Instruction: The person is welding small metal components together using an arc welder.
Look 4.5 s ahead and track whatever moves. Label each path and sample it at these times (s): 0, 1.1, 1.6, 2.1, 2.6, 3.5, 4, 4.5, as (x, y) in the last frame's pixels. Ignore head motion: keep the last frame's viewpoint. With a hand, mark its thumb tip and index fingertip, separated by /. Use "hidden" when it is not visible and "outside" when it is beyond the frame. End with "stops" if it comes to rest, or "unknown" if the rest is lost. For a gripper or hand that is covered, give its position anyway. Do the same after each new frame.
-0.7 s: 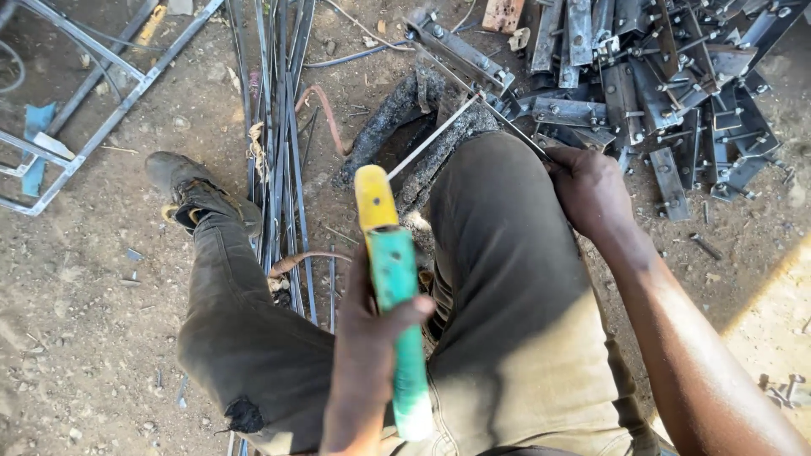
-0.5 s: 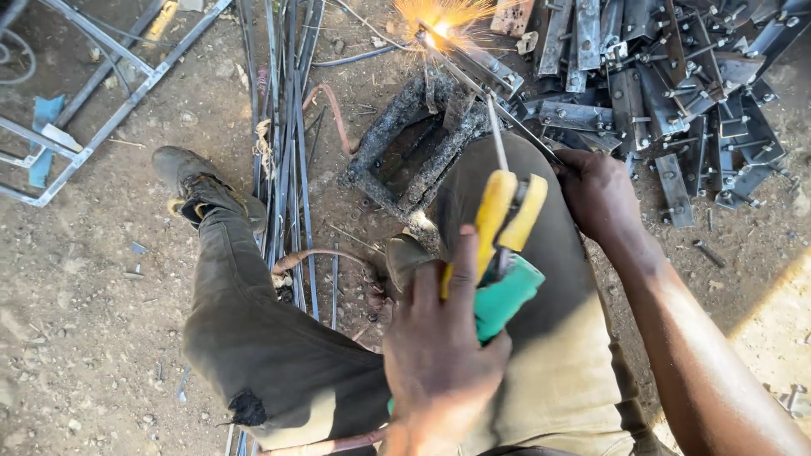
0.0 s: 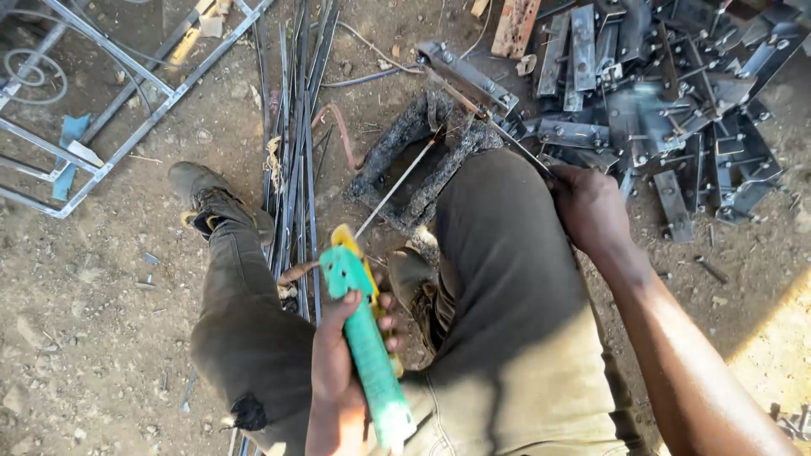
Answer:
green and yellow electrode holder: (356, 310) (467, 255) (471, 257) (472, 260) (474, 257) (477, 261) stops
left hand: (357, 296)/(375, 279) (511, 285)/(467, 257) (515, 282)/(470, 261) (512, 289)/(467, 251) (515, 283)/(464, 250) (520, 287)/(465, 256) stops
right hand: (551, 180)/(548, 169) (557, 181)/(553, 179) (553, 181)/(548, 191) (552, 181)/(543, 174) (555, 182)/(543, 176) (552, 185)/(544, 182) stops

